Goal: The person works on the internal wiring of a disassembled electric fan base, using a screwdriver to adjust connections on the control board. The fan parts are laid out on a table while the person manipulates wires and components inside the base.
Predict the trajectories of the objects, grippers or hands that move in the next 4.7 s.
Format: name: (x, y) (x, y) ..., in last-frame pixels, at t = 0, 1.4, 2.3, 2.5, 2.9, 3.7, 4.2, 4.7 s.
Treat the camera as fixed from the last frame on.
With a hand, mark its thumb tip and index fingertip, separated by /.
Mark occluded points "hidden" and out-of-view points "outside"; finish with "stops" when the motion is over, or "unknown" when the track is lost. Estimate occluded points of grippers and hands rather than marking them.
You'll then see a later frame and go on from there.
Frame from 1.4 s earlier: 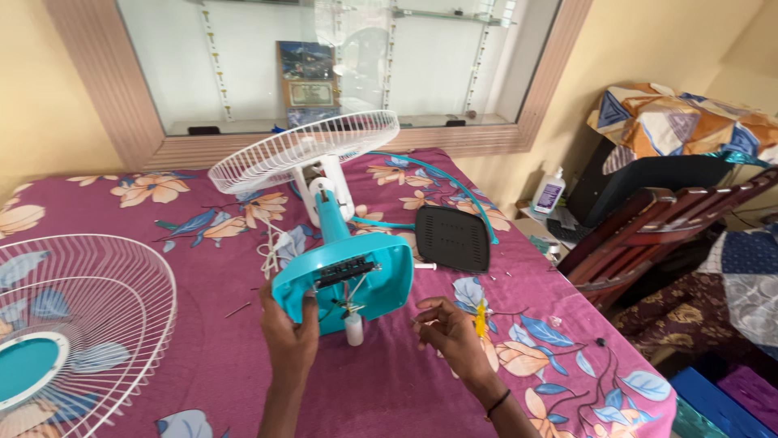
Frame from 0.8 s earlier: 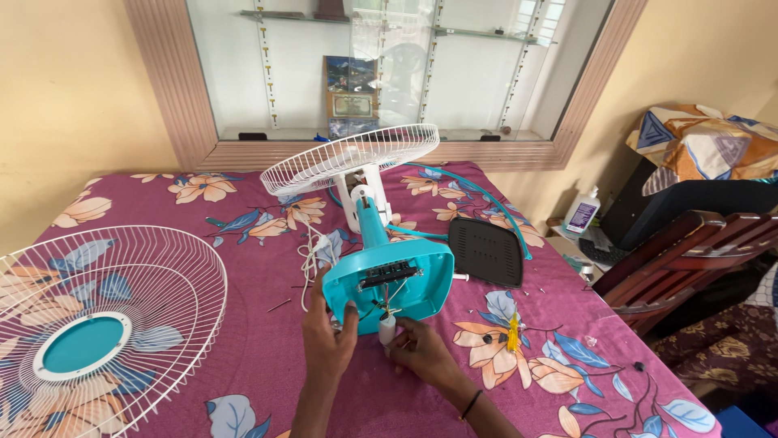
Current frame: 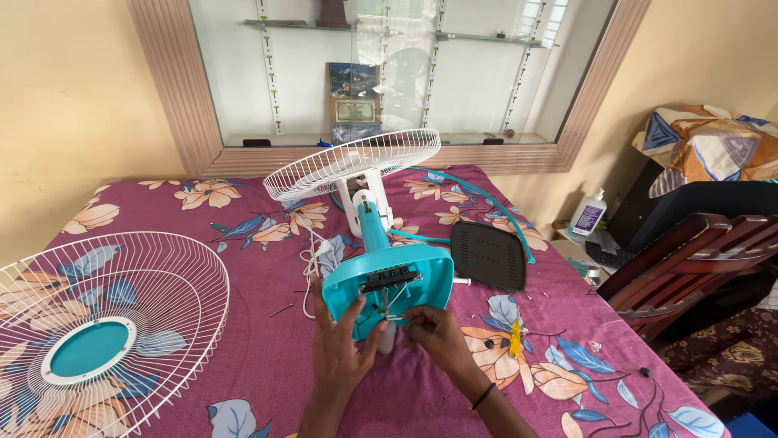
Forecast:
white cylindrical capacitor: (387, 338) (396, 326) (410, 302) (414, 299) (418, 293) (410, 287) (406, 289) (404, 287)
left hand: (387, 323)/(359, 295) (384, 319)/(370, 309) (386, 309)/(372, 293) (383, 300)/(367, 291) (386, 295)/(364, 298) (401, 305)/(386, 292) (408, 305)/(387, 292) (397, 300)/(387, 296)
right hand: (407, 329)/(403, 316) (398, 340)/(399, 328) (421, 304)/(412, 300) (427, 297)/(413, 306) (435, 291)/(420, 301) (429, 278)/(419, 294) (425, 284)/(418, 292) (421, 292)/(418, 284)

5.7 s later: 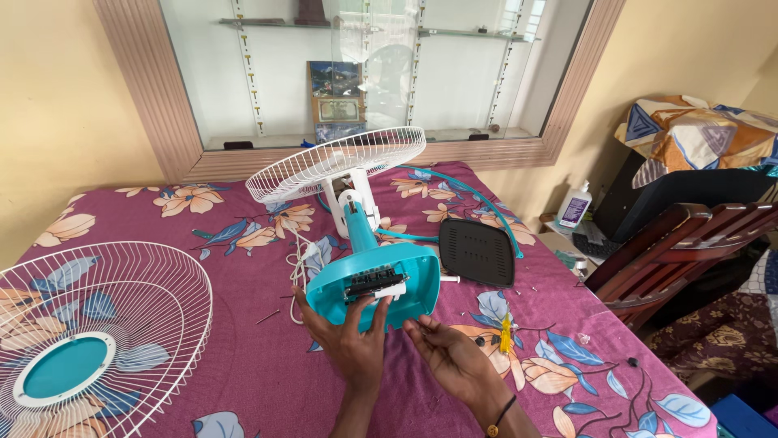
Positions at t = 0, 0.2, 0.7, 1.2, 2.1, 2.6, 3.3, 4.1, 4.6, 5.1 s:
right hand: (430, 328)/(419, 321) (441, 319)/(427, 319) (410, 309)/(405, 305) (406, 308)/(405, 302) (402, 303)/(403, 302) (399, 303)/(400, 302) (397, 303)/(397, 300) (397, 300)/(398, 305) (399, 298)/(401, 304) (404, 299)/(400, 305)

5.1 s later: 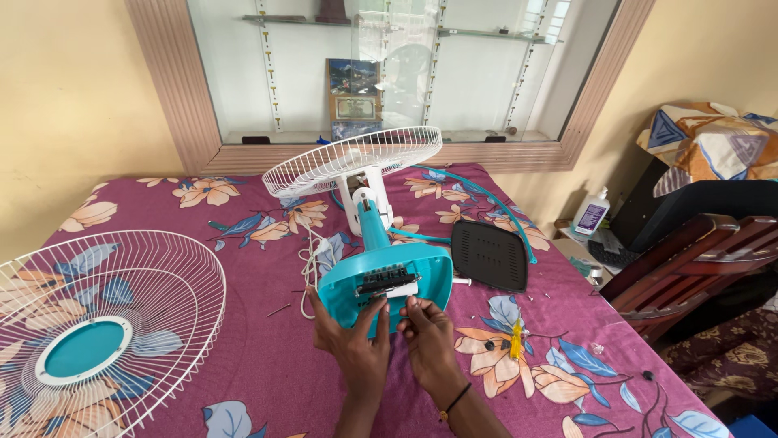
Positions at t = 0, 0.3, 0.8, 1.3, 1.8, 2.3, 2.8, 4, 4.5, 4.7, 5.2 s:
left hand: (388, 310)/(380, 300) (387, 310)/(381, 299) (388, 311)/(379, 294) (392, 317)/(388, 313) (396, 317)/(392, 301) (394, 316)/(393, 298) (401, 315)/(402, 295) (401, 318)/(404, 294) stops

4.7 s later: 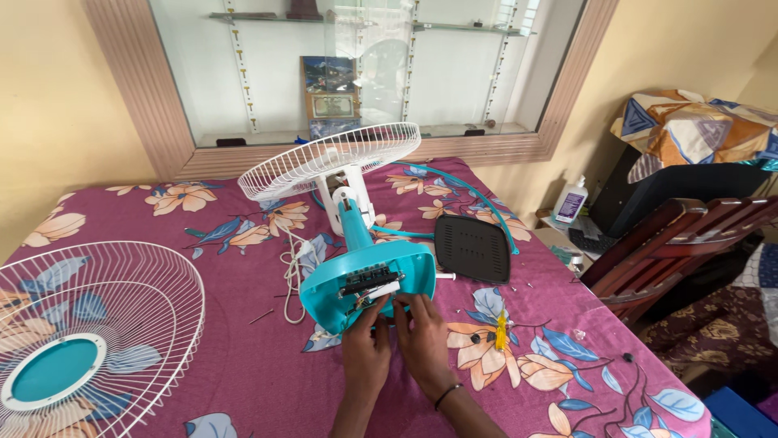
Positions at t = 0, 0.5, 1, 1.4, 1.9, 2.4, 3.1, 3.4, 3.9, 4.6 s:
yellow-handled screwdriver: (501, 330) (501, 330) (501, 330) (501, 330) (501, 330) (501, 330) (514, 318) (498, 318) (492, 306) (467, 306)
left hand: (382, 320)/(387, 291) (386, 321)/(391, 294) (397, 314)/(393, 310) (437, 325)/(434, 318) (460, 293)/(459, 285) (453, 302)/(453, 296) (468, 306)/(469, 299) (459, 305)/(460, 300) (449, 304)/(450, 299) (415, 292)/(418, 280)
right hand: (396, 306)/(398, 298) (400, 305)/(399, 303) (442, 321)/(442, 316) (489, 307)/(489, 308) (491, 311)/(490, 304) (505, 312)/(505, 309) (493, 329)/(509, 312) (493, 334)/(493, 313) (489, 319)/(487, 299) (466, 321)/(464, 303)

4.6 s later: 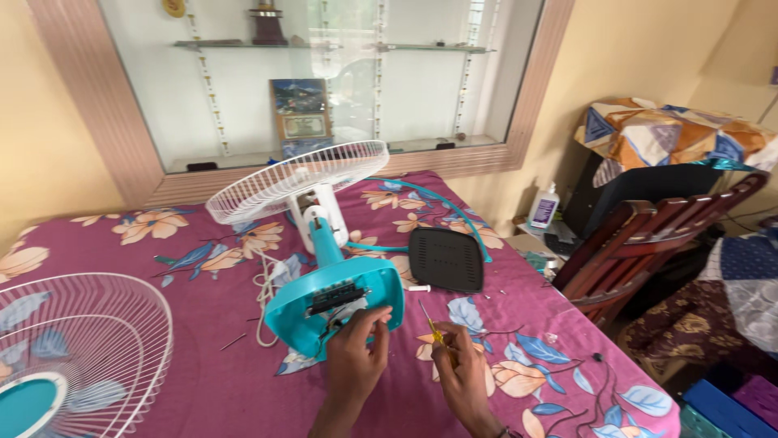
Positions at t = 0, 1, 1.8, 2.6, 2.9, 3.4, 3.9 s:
teal and white table fan: (327, 254) (332, 263) (318, 264) (327, 263) (326, 265) stops
yellow-handled screwdriver: (436, 333) (396, 330) (379, 318) (402, 348) (405, 355) (400, 349) (400, 360)
left hand: (383, 321)/(386, 309) (340, 327)/(266, 291) (323, 315)/(310, 299) (324, 314)/(315, 307) (325, 316)/(313, 307) (327, 317)/(314, 308) (329, 320)/(306, 295)
right hand: (439, 345)/(436, 327) (401, 336)/(408, 311) (386, 319)/(385, 297) (401, 347)/(405, 329) (403, 353)/(407, 333) (401, 350)/(400, 332) (402, 353)/(401, 338)

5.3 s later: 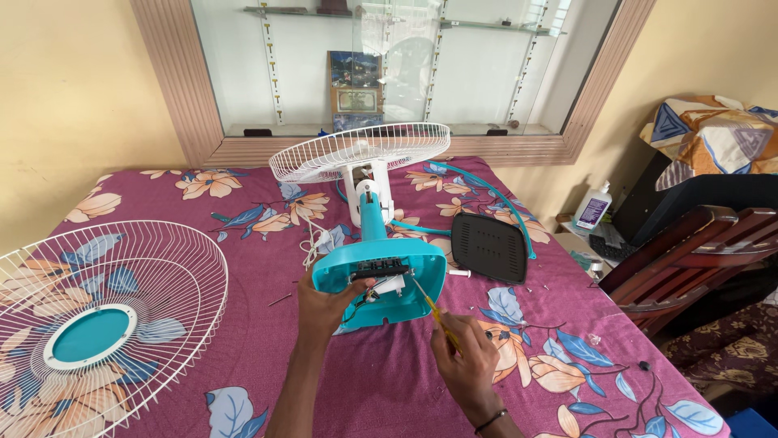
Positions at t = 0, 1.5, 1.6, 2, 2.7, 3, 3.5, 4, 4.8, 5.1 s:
yellow-handled screwdriver: (439, 318) (454, 315) (450, 316) (446, 318) (437, 320) (435, 314) (430, 312) (434, 306) (436, 312) (433, 313)
left hand: (370, 280)/(356, 264) (375, 282)/(360, 267) (375, 282)/(360, 268) (373, 282)/(360, 268) (374, 284)/(362, 272) (369, 283)/(358, 272) (362, 284)/(353, 272) (372, 290)/(284, 235) (394, 278)/(356, 236) (394, 277)/(354, 239)

